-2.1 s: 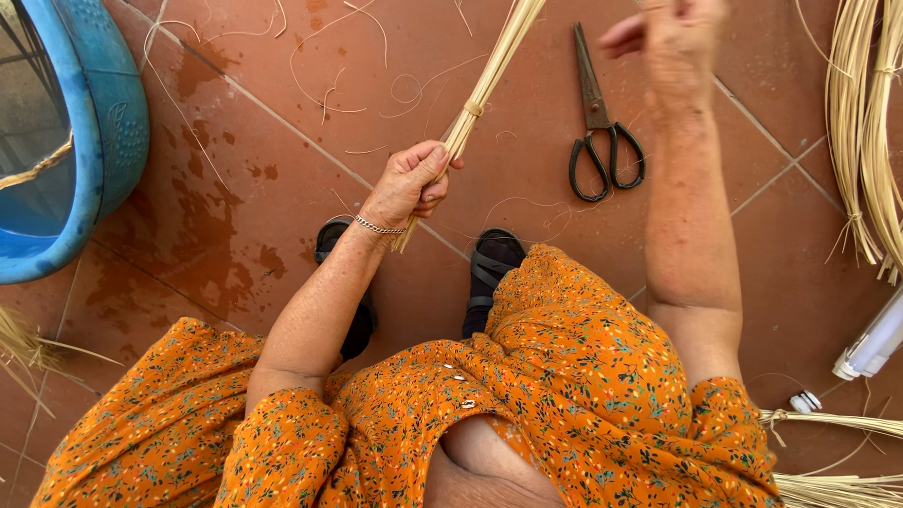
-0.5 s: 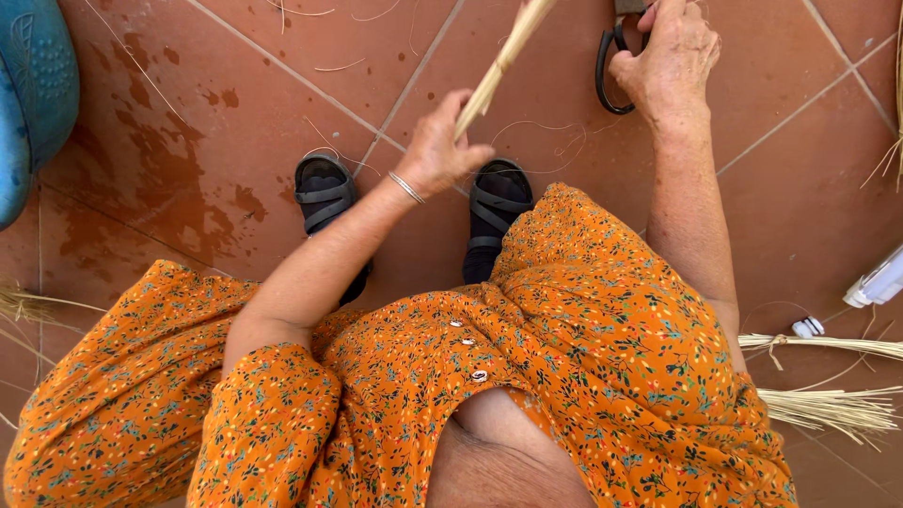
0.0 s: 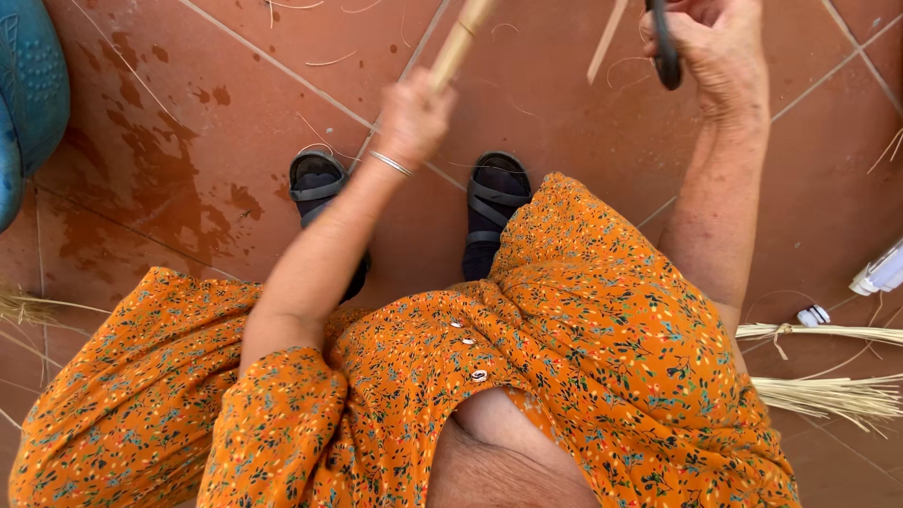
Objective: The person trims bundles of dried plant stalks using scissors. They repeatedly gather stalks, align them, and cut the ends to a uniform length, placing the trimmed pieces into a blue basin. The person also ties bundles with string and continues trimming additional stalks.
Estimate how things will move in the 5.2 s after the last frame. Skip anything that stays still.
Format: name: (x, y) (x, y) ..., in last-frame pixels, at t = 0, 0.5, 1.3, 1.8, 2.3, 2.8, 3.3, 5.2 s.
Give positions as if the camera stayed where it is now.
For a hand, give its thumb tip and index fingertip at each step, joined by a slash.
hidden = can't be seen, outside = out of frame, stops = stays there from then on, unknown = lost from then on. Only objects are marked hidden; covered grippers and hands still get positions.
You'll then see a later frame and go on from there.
black-handled scissors: (660, 25) outside outside (651, 29) (631, 28) stops
thin tied bundle of stalks: (460, 40) (451, 19) outside outside outside outside outside outside
single straight stalk piece: (608, 38) (608, 38) (608, 38) (608, 38) (608, 38) outside outside hidden
right hand: (660, 22)/outside (696, 47)/(727, 9) (617, 6)/outside (623, 92)/(640, 66) outside outside outside outside

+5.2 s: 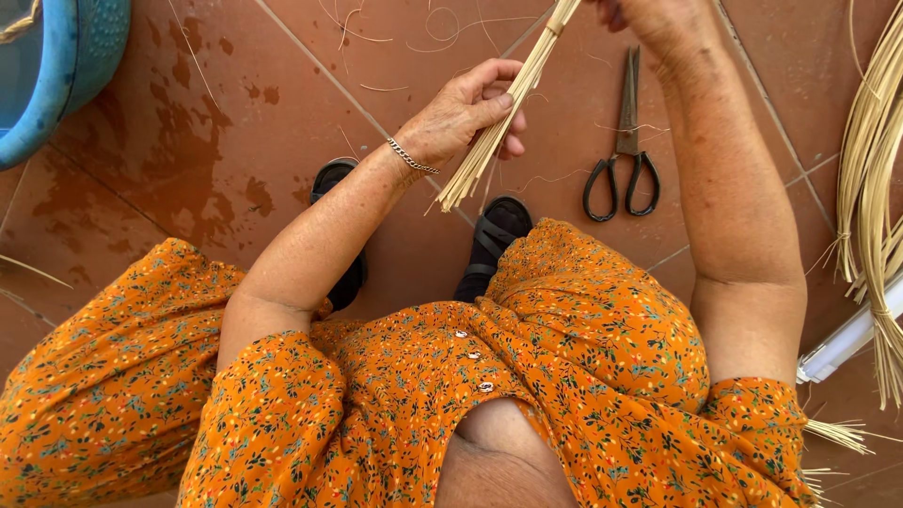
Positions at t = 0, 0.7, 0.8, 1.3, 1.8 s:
thin tied bundle of stalks: (533, 68) outside outside outside outside
left hand: (506, 96)/(524, 77) outside outside outside outside

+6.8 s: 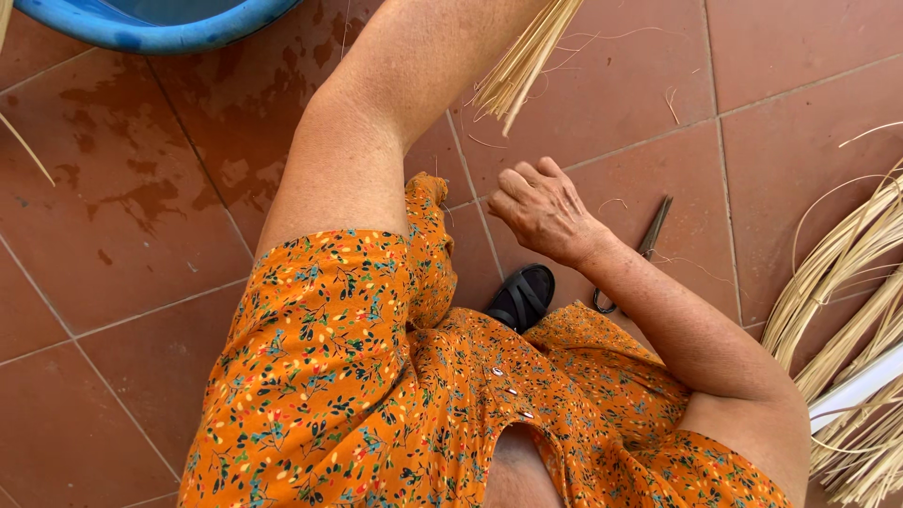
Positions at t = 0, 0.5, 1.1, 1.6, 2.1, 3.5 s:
thin tied bundle of stalks: hidden (548, 63) (482, 28) (630, 14) (572, 13) (593, 21)
right hand: (503, 197)/(502, 200) (503, 143)/(498, 155) (652, 79)/(666, 67) outside outside outside

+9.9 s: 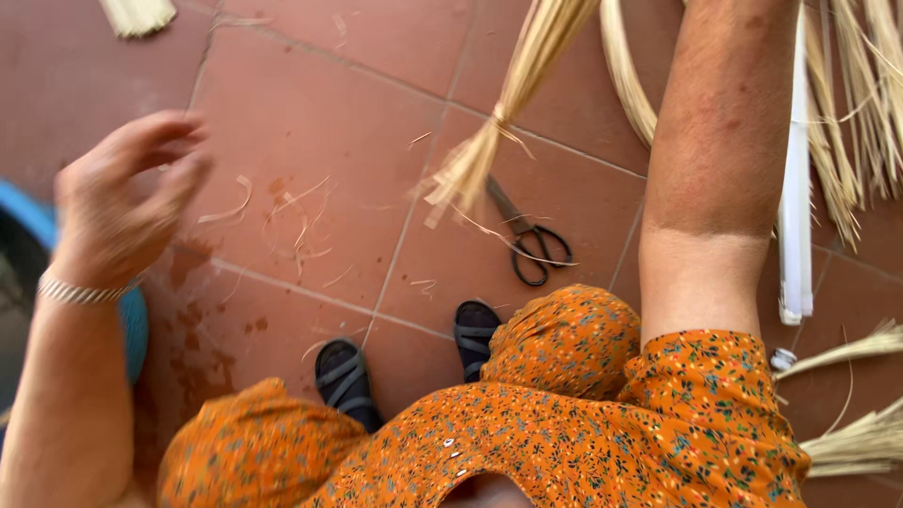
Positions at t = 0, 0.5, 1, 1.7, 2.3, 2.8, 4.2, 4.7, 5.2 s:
thick tied bundle of stalks: hidden hidden (337, 165) (321, 178) (326, 183) (324, 189) (236, 96) (305, 117) (355, 160)
single thin curved strand: hidden hidden hidden (382, 293) (390, 291) (317, 372) (397, 241) stops
left hand: (192, 164)/(182, 135) (349, 162)/(360, 139) (331, 118)/(352, 116) (297, 139)/(328, 152) (311, 146)/(335, 163) (313, 146)/(328, 165) (257, 184)/(248, 176) (240, 309)/(201, 305) (256, 407)/(233, 393)

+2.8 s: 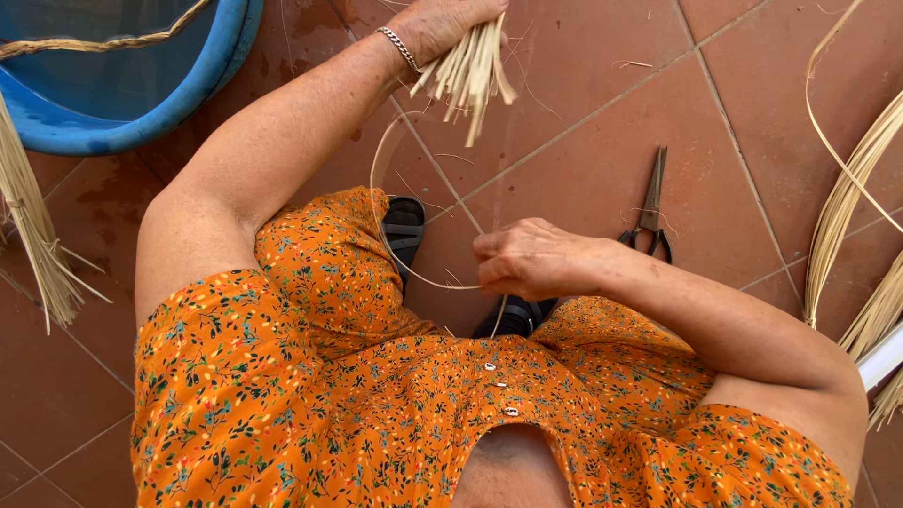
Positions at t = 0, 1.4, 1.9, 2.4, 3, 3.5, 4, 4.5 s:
thick tied bundle of stalks: (473, 56) outside outside (512, 45) (519, 51) (554, 109) (564, 73) (503, 33)
single thin curved strand: (388, 247) (559, 189) stops
left hand: (498, 3)/(495, 34) (438, 9)/outside (330, 122)/(299, 93) (273, 212)/(261, 187) (212, 234)/(202, 217) (242, 271)/(242, 230) (484, 157)/(498, 128) (472, 98)/(472, 115)
right hand: (486, 283)/(498, 277) (572, 26)/(562, 33) unknown

